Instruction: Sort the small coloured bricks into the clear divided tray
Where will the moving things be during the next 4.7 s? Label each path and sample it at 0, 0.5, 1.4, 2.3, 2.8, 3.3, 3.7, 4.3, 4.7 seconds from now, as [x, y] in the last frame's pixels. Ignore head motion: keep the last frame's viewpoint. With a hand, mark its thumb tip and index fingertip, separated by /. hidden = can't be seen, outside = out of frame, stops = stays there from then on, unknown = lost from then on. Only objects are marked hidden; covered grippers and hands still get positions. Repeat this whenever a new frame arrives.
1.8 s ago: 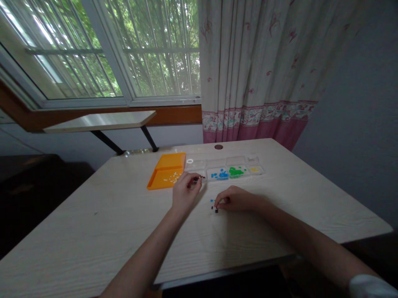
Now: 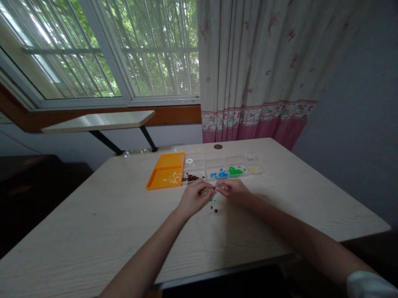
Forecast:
small brown brick: [215, 188] [208, 183] [201, 177] hidden hidden hidden hidden hidden hidden
small brown brick: [216, 211] [216, 211] [215, 210] [215, 192] [212, 189] [202, 178] [202, 178] hidden hidden
small green brick: [215, 200] [215, 200] [215, 200] [215, 200] [215, 200] [215, 201] [215, 199] [215, 189] [215, 187]
left hand: [213, 190]/[214, 189] [206, 185]/[207, 184] [199, 180]/[200, 178] [214, 196]/[215, 193] [209, 191]/[212, 189] [201, 181]/[202, 179] [202, 181]/[203, 179] [205, 186]/[207, 184] [211, 192]/[214, 190]
right hand: [217, 189]/[216, 189] [218, 200]/[217, 199] [220, 211]/[216, 209] [218, 194]/[218, 192] [218, 193]/[218, 192] [218, 202]/[216, 200] [218, 199]/[216, 198] [216, 190]/[217, 192] [216, 189]/[216, 191]

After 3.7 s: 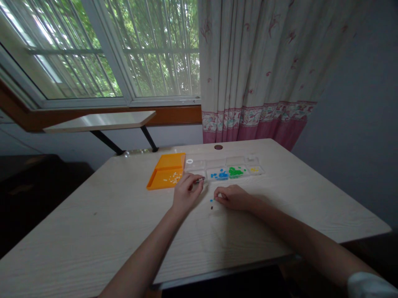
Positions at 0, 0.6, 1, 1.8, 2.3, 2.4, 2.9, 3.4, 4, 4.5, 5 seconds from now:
small green brick: [215, 199] [215, 189] [215, 187] [234, 171] [232, 172] [232, 172] hidden hidden hidden hidden hidden
small blue brick: [211, 200] [211, 200] [211, 200] [211, 200] [212, 201] [212, 201] [212, 201] [212, 200] [214, 196] [216, 188] [227, 176]
left hand: [203, 182]/[203, 180] [205, 186]/[208, 184] [211, 192]/[214, 191] [207, 199]/[210, 199] [208, 201]/[212, 202] [208, 201]/[212, 202] [207, 201]/[213, 202] [208, 202]/[212, 202] [209, 197]/[213, 196] [213, 198]/[212, 198] [210, 208]/[212, 207]
right hand: [218, 199]/[216, 198] [216, 190]/[217, 192] [216, 190]/[216, 192] [233, 171]/[232, 171] [232, 173]/[230, 172] [233, 172]/[231, 171] [238, 166]/[237, 166] [219, 192]/[216, 192] [217, 197]/[215, 195] [220, 188]/[219, 188] [229, 176]/[228, 175]

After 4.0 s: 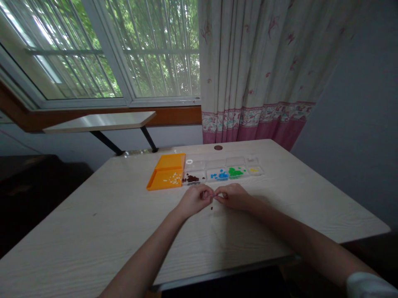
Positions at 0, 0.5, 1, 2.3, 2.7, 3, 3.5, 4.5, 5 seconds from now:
small brown brick: [212, 208] [212, 208] [212, 207] hidden [214, 191] [215, 189] [215, 188] [197, 175] hidden
small blue brick: [214, 196] [216, 189] [226, 176] hidden hidden hidden hidden hidden hidden
left hand: [209, 197]/[213, 196] [213, 199]/[211, 198] [210, 208]/[212, 207] [210, 194]/[213, 194] [213, 193]/[213, 193] [214, 192]/[214, 190] [215, 191]/[214, 191] [196, 178]/[196, 176] [190, 175]/[188, 174]
right hand: [217, 198]/[215, 196] [220, 189]/[219, 188] [229, 177]/[228, 176] [222, 181]/[221, 180] [217, 192]/[215, 191] [218, 190]/[217, 190] [218, 190]/[217, 190] [226, 203]/[223, 203] [221, 199]/[221, 199]

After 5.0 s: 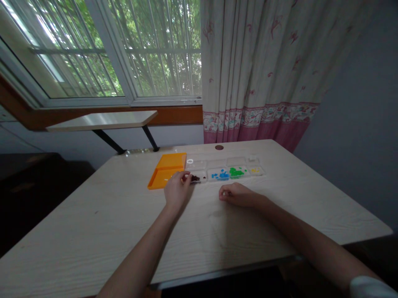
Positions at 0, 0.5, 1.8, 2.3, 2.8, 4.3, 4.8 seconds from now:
left hand: [190, 175]/[189, 174] [215, 192]/[215, 190] [213, 190]/[214, 187] [209, 191]/[212, 192] [210, 191]/[212, 193] [192, 175]/[192, 176] [152, 179]/[151, 180]
right hand: [222, 199]/[221, 199] [215, 188]/[217, 191] [218, 186]/[217, 187] [234, 173]/[232, 172] [234, 175]/[231, 173] [235, 175]/[234, 176] [197, 200]/[193, 199]

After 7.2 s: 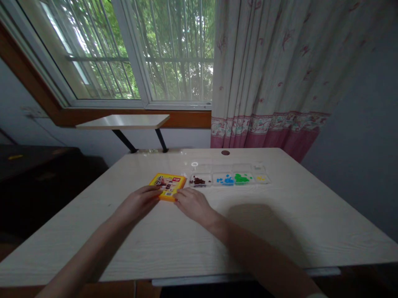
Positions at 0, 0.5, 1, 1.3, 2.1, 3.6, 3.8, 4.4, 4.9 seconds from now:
orange plastic case: [167, 185] [171, 177] stops
left hand: [159, 199]/[163, 192] [167, 188]/[168, 184] [167, 186]/[169, 182] [168, 186]/[169, 181] [186, 182]/[193, 179] [186, 188]/[191, 185] [187, 187]/[190, 186] [194, 175]/[198, 175] [208, 179]/[217, 174]
right hand: [177, 202]/[175, 198] [182, 193]/[181, 188] [207, 160]/[205, 151] [205, 161]/[205, 158] [208, 182]/[205, 178] [208, 184]/[202, 183] [208, 185]/[201, 181] [230, 163]/[227, 160] [234, 178]/[230, 172]

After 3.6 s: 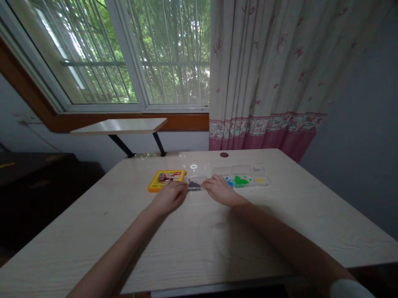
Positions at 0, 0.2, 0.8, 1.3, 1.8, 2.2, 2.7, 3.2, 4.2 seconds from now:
left hand: [185, 193]/[189, 190] [186, 191]/[189, 190] [193, 178]/[197, 178] [207, 183]/[216, 177] [207, 191]/[214, 184] [206, 194]/[214, 185] [206, 194]/[213, 185] [218, 178]/[223, 168] [228, 193]/[238, 184]
right hand: [207, 188]/[201, 187] [207, 189]/[200, 185] [229, 165]/[226, 162] [233, 181]/[229, 175] [233, 190]/[226, 184] [233, 190]/[226, 185] [232, 192]/[225, 185] [250, 163]/[246, 155] [253, 185]/[247, 181]

